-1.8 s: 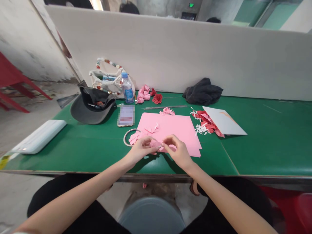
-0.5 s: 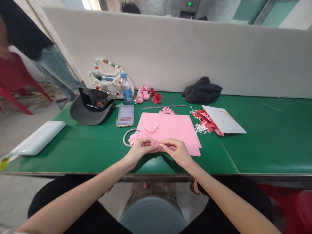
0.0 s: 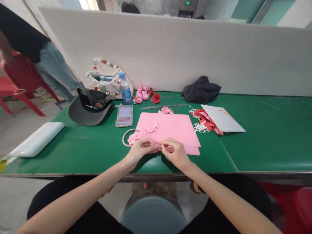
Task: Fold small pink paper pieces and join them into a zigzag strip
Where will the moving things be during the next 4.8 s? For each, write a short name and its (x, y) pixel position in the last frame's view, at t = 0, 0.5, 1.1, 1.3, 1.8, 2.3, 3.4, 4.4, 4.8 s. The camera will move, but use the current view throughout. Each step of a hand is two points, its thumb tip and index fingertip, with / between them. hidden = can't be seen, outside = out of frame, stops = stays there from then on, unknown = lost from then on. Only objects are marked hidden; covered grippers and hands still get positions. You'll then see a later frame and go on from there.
folded pink paper piece: (156, 145) (156, 145) (153, 140) (155, 141) (155, 141) (156, 143) (145, 143) hidden hidden
folded pink paper piece: (149, 131) (149, 131) (149, 131) (149, 131) (149, 131) (149, 131) (155, 133) (154, 132) (155, 137)
left hand: (159, 147)/(158, 146) (159, 147)/(158, 146) (158, 144)/(156, 145) (158, 145)/(158, 144) (159, 146)/(158, 144) (160, 148)/(160, 145) (150, 138)/(152, 136) (153, 139)/(149, 130) (155, 141)/(153, 134)
right hand: (163, 147)/(158, 147) (162, 147)/(158, 147) (208, 121)/(206, 123) (209, 123)/(206, 124) (171, 140)/(168, 136) (160, 149)/(160, 147) (160, 134)/(159, 132) (160, 128)/(162, 127) (160, 133)/(163, 131)

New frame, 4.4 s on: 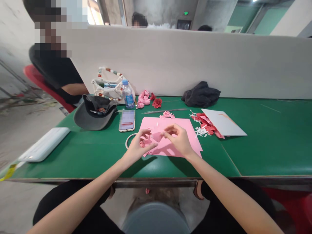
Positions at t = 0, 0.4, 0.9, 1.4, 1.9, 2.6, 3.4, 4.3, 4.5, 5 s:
folded pink paper piece: (157, 136) (158, 141) (157, 144) (155, 145) stops
left hand: (156, 143)/(151, 135) (158, 146)/(156, 139) (161, 149)/(160, 148) (159, 148)/(159, 147) stops
right hand: (162, 133)/(165, 132) (163, 138)/(166, 136) (161, 142)/(162, 143) (159, 144)/(158, 146) stops

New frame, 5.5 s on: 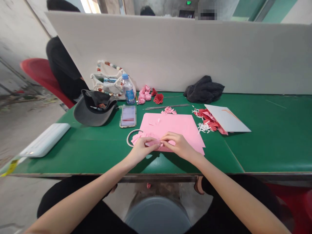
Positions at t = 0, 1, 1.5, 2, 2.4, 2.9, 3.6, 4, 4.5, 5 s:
left hand: (162, 145)/(162, 145) (163, 146)/(160, 138) (164, 145)/(161, 141) (163, 146)/(157, 146) (164, 149)/(158, 145) (163, 150)/(159, 144) (161, 141)/(158, 143) (163, 145)/(163, 145) stops
right hand: (162, 142)/(160, 145) (211, 119)/(207, 119) (211, 120)/(205, 120) (164, 146)/(163, 144) (162, 148)/(162, 145) (161, 148)/(162, 147) (164, 139)/(165, 143) (163, 141)/(161, 142) stops

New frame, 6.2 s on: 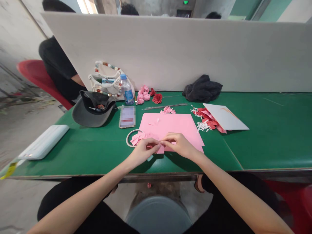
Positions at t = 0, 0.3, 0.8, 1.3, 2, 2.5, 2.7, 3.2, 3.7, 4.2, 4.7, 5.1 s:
folded pink paper piece: (160, 147) (160, 148) (160, 148) (158, 147) (159, 147) (160, 146) (159, 144) (158, 145) (158, 144) (152, 144) (152, 144) hidden
folded pink paper piece: (155, 122) (155, 122) (155, 122) (155, 122) (155, 122) (155, 122) (155, 122) (155, 122) (155, 122) (154, 122) (165, 126) (162, 134)
left hand: (162, 146)/(163, 147) (162, 147)/(163, 148) (162, 147)/(162, 148) (161, 147)/(161, 144) (161, 145)/(162, 145) (161, 144)/(162, 142) (163, 147)/(160, 143) (163, 149)/(160, 144) (160, 147)/(160, 141) (151, 141)/(154, 137) (151, 142)/(157, 145) (158, 141)/(159, 136)
right hand: (162, 143)/(159, 145) (162, 144)/(159, 146) (164, 143)/(162, 146) (207, 118)/(208, 123) (162, 142)/(163, 144) (161, 144)/(163, 146) (161, 143)/(163, 144) (160, 144)/(161, 147) (159, 143)/(161, 144) (156, 122)/(157, 120) (169, 122)/(171, 122) (168, 130)/(169, 128)

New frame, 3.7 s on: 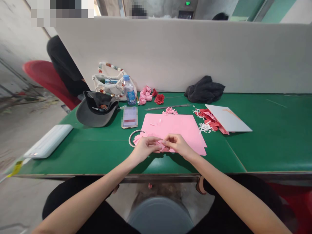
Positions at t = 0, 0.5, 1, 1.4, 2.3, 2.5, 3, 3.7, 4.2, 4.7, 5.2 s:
folded pink paper piece: (161, 145) (155, 144) (155, 144) hidden hidden hidden hidden hidden hidden hidden hidden
folded pink paper piece: (156, 122) (156, 123) (168, 127) (166, 135) (159, 143) stops
left hand: (163, 147)/(163, 142) (154, 141)/(157, 138) (154, 143)/(159, 145) (162, 142)/(162, 136) (163, 144)/(162, 145) (163, 144)/(162, 145) (163, 144)/(162, 144) (163, 146)/(162, 143) (163, 145)/(162, 143) (165, 145)/(164, 142) (163, 148)/(162, 142)
right hand: (162, 144)/(164, 145) (159, 123)/(159, 121) (172, 122)/(174, 122) (172, 131)/(173, 129) (163, 141)/(161, 144) (163, 141)/(161, 143) (171, 134)/(169, 136) (215, 119)/(209, 119) (214, 118)/(209, 120) (180, 129)/(178, 128) (163, 149)/(165, 145)

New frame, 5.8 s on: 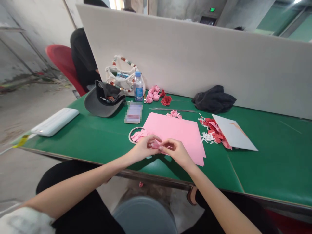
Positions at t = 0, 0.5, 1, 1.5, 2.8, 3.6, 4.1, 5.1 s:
left hand: (163, 152)/(161, 144) (163, 142)/(162, 143) (163, 145)/(163, 148) (163, 147)/(161, 150) (162, 145)/(161, 150) (162, 146)/(161, 149) (164, 146)/(162, 148) (162, 142)/(159, 146)
right hand: (160, 149)/(160, 147) (165, 140)/(165, 140) (163, 143)/(160, 143) (164, 144)/(163, 147) (164, 142)/(163, 147) (163, 144)/(161, 146) (175, 133)/(173, 135) (168, 143)/(165, 144)

